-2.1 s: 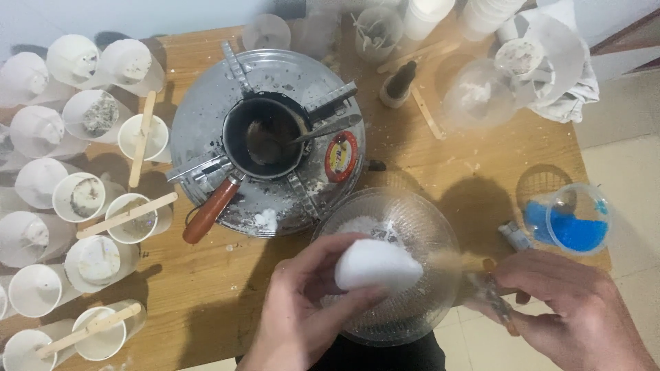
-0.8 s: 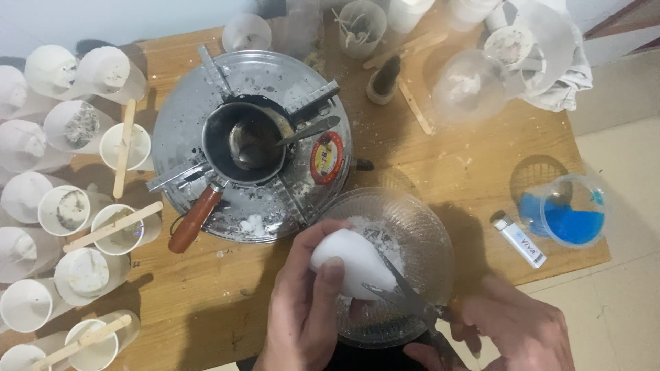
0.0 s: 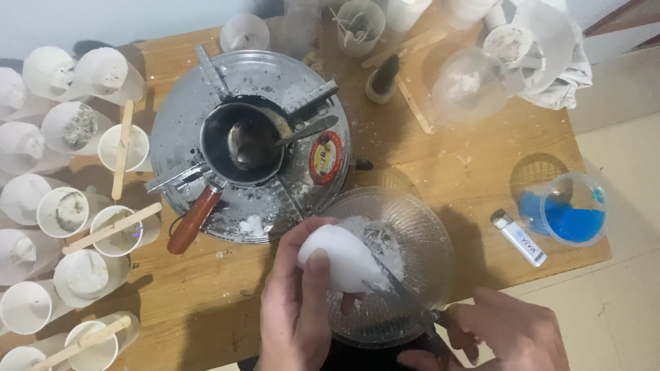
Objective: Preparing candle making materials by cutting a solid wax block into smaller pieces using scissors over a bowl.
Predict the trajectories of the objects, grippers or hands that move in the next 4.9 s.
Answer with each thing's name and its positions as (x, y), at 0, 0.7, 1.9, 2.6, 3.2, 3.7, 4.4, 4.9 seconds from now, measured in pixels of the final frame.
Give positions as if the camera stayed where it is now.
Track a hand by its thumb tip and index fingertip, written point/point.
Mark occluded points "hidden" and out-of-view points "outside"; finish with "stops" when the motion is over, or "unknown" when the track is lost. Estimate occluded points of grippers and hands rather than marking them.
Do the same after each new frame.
right hand: (395, 352)/(452, 353) (404, 339)/(456, 348) (399, 338)/(474, 353) (407, 317)/(477, 349) (449, 316)/(479, 352) (404, 336)/(470, 350) (411, 324)/(481, 348) (419, 323)/(469, 353)

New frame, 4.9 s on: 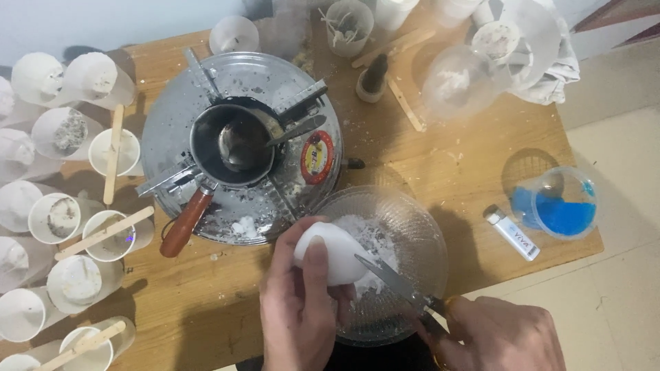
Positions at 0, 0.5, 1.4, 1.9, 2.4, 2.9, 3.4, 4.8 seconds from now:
white wax block: (331, 254) (333, 256) (331, 256) (338, 262) (332, 258) (341, 262) stops
left hand: (313, 243)/(328, 225) (314, 248)/(326, 227) (312, 248)/(329, 226) (321, 255)/(335, 231) (315, 248)/(331, 232) (323, 249)/(342, 235) stops
right hand: (414, 319)/(464, 348) (393, 336)/(467, 346) (443, 347)/(474, 349) (392, 328)/(462, 333) (405, 328)/(462, 341) (409, 326)/(455, 334) (396, 331)/(445, 328) (392, 342)/(453, 328)

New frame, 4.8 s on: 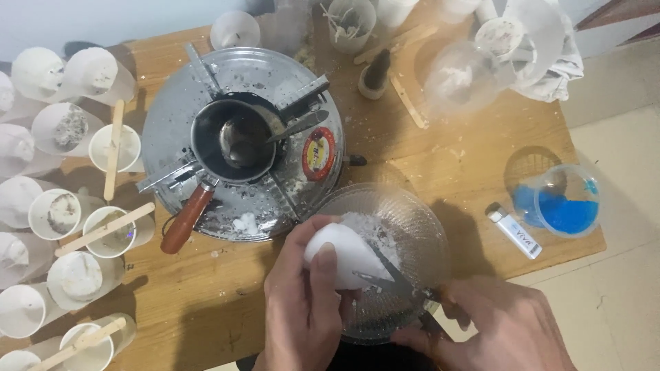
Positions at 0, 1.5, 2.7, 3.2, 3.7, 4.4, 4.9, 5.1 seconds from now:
white wax block: (343, 258) (324, 253) (330, 257) (326, 258) (324, 250) (313, 247) (316, 256) (319, 265)
orange-handled scissors: (419, 295) (414, 297) (415, 291) (421, 288) (415, 287) (416, 285) (434, 295) (461, 293)
left hand: (325, 247)/(341, 227) (308, 243)/(325, 223) (310, 248)/(331, 226) (307, 248)/(325, 225) (304, 245)/(322, 219) (291, 238)/(315, 218) (312, 263)/(308, 224) (342, 286)/(317, 239)
right hand: (392, 338)/(454, 324) (404, 324)/(452, 320) (390, 329)/(452, 317) (407, 320)/(460, 322) (394, 322)/(435, 305) (405, 316)/(450, 317) (415, 326)/(473, 318) (440, 310)/(503, 309)

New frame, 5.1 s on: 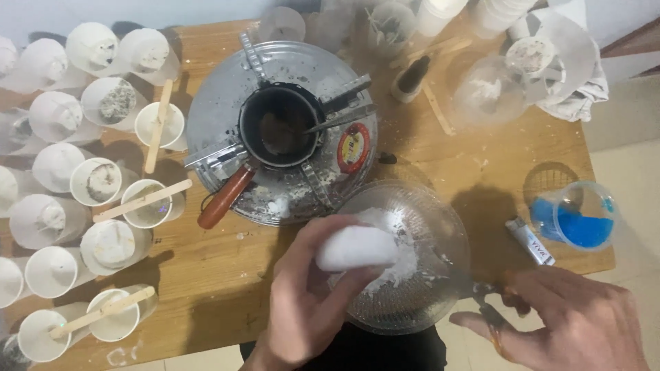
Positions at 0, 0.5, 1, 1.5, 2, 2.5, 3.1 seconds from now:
white wax block: (357, 249) (373, 267) (369, 256) (371, 257) (372, 259) (377, 256) (377, 243)
orange-handled scissors: (480, 294) (485, 299) (451, 318) (432, 331) (431, 328) (476, 278) (489, 273)
left hand: (378, 271)/(356, 225) (378, 285)/(375, 254) (376, 276)/(354, 245) (375, 267)/(359, 247) (376, 268)/(361, 244) (380, 261)/(388, 246) (401, 251)/(392, 231)
right hand: (458, 309)/(520, 312) (467, 327)/(519, 334) (423, 347)/(471, 356) (409, 363)/(476, 370) (408, 350)/(468, 357) (456, 286)/(493, 294) (536, 274)/(540, 313)

